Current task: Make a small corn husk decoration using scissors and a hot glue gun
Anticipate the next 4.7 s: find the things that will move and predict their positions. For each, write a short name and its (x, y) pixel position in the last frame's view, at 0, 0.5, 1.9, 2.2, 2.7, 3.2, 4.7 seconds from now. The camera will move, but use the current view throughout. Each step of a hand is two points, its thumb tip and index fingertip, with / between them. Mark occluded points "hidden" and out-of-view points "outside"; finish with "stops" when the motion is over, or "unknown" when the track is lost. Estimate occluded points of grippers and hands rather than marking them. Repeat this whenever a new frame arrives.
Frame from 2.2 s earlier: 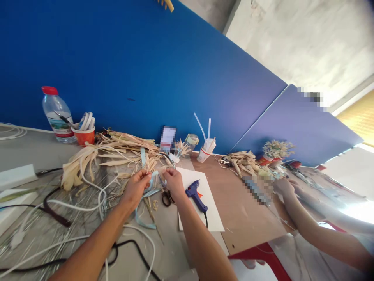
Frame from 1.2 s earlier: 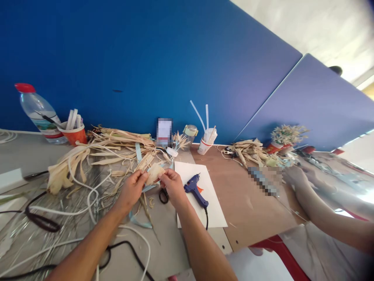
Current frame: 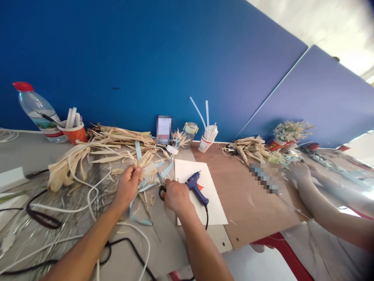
black-handled scissors: (162, 187) (164, 182) (172, 166) (167, 174) (165, 169) (170, 167) (188, 163)
small corn husk piece: (147, 169) (147, 170) (156, 180) (154, 180) (151, 175) (158, 184) (159, 190)
left hand: (142, 168)/(140, 175) (142, 167)/(140, 175) (152, 174)/(150, 180) (149, 171)/(149, 177) (150, 171)/(147, 176) (155, 177)/(154, 182) (157, 181)/(152, 189)
right hand: (167, 192)/(167, 187) (166, 187)/(166, 183) (167, 171)/(167, 165) (161, 178)/(165, 169) (157, 175)/(163, 166) (163, 175)/(167, 165) (179, 166)/(188, 161)

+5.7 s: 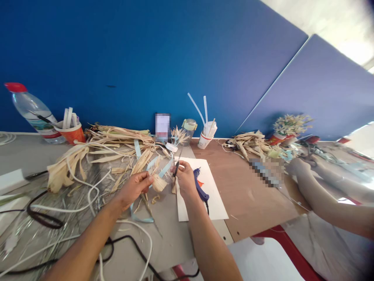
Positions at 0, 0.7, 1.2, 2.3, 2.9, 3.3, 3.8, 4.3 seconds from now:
black-handled scissors: (176, 168) (166, 170) (168, 166) (153, 182) (148, 185) stops
small corn husk piece: (158, 183) (156, 177) (155, 170) (135, 160) (135, 161) (137, 162) (138, 162) (138, 165)
left hand: (155, 177)/(150, 185) (154, 175)/(152, 182) (153, 173)/(152, 179) (133, 162)/(134, 166) (133, 164)/(136, 169) (135, 165)/(137, 170) stops
right hand: (172, 166)/(178, 162) (159, 179)/(162, 168) (161, 173)/(164, 164) (149, 185)/(149, 188) (142, 191)/(143, 191) (140, 189)/(143, 192) (140, 189)/(142, 189) (140, 190)/(141, 188)

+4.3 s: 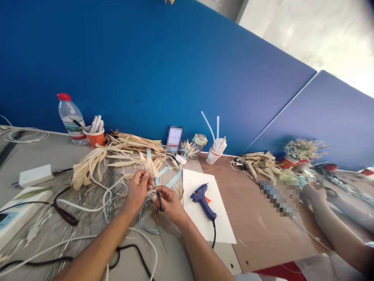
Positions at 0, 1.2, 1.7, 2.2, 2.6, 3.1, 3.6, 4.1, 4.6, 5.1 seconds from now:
black-handled scissors: (158, 194) (160, 192) (161, 192) (164, 190) (180, 177) (184, 176) stops
small corn husk piece: (152, 173) (155, 175) (156, 175) (157, 174) (160, 175) (166, 186) (165, 182) (168, 184) (165, 188) (167, 189)
left hand: (150, 172)/(150, 177) (155, 175)/(154, 181) (156, 175)/(154, 181) (157, 176)/(155, 181) (159, 177)/(158, 181) (165, 183)/(162, 189) (160, 176)/(157, 182) (164, 181)/(163, 184) (164, 183)/(161, 185) (166, 184)/(165, 186)
right hand: (152, 197)/(152, 195) (154, 194)/(155, 191) (155, 193)/(156, 191) (158, 190)/(158, 190) (170, 183)/(172, 178) (175, 180)/(180, 176) stops

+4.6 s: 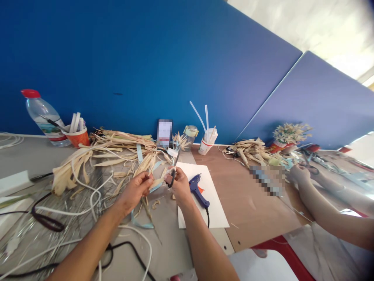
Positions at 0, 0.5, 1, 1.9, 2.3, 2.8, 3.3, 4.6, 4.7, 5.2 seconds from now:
black-handled scissors: (174, 171) (175, 171) (179, 170) (175, 172) (171, 173) (169, 179) (168, 182) (167, 190) stops
small corn husk piece: (156, 183) (158, 184) (160, 179) (157, 178) (156, 177) (150, 173) (146, 171) (146, 179) stops
right hand: (166, 176)/(170, 169) (166, 176)/(171, 169) (171, 173)/(175, 168) (169, 175)/(173, 167) (166, 178)/(168, 168) (162, 183)/(162, 175) (165, 190)/(163, 187) (165, 199)/(164, 195) stops

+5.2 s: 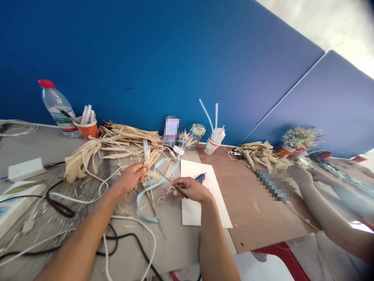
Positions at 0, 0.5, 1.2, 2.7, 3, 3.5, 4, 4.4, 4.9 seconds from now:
black-handled scissors: (174, 185) (173, 191) (172, 196) (175, 193) (172, 178) (166, 179) (163, 187) (162, 184) (161, 183)
small corn husk piece: (153, 174) (150, 176) (151, 181) (147, 164) (148, 161) (155, 165) (160, 172) stops
left hand: (149, 169)/(149, 171) (148, 170)/(147, 173) (151, 175)/(149, 179) (143, 163)/(143, 164) (142, 162)/(141, 162) (149, 165)/(149, 167) (152, 168)/(154, 171) stops
right hand: (172, 193)/(171, 190) (174, 199)/(173, 196) (175, 205)/(172, 202) (174, 200)/(170, 196) (171, 185)/(170, 177) (166, 185)/(168, 177) (164, 185)/(168, 180) (165, 185)/(167, 176) (164, 183)/(166, 175)

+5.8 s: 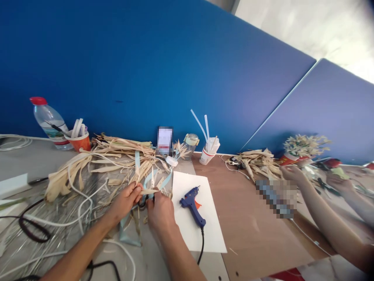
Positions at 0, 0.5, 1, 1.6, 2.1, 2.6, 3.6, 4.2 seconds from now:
black-handled scissors: (147, 198) (143, 202) (126, 200) (135, 204) stops
small corn husk piece: (149, 191) (149, 189) (147, 189) (150, 191) (150, 191) (155, 187) (150, 192) (149, 192)
left hand: (143, 187)/(142, 193) (142, 187)/(143, 192) (142, 186)/(142, 193) (144, 187)/(142, 196) (144, 188)/(142, 198) (146, 191)/(149, 193) (148, 193)/(152, 197) (147, 193)/(147, 198)
right hand: (151, 201)/(153, 189) (152, 195)/(151, 196) (152, 197)/(153, 192) (152, 198)/(148, 203) (150, 196)/(147, 184) (161, 187)/(159, 186) (154, 193)/(152, 192) (152, 193)/(150, 194)

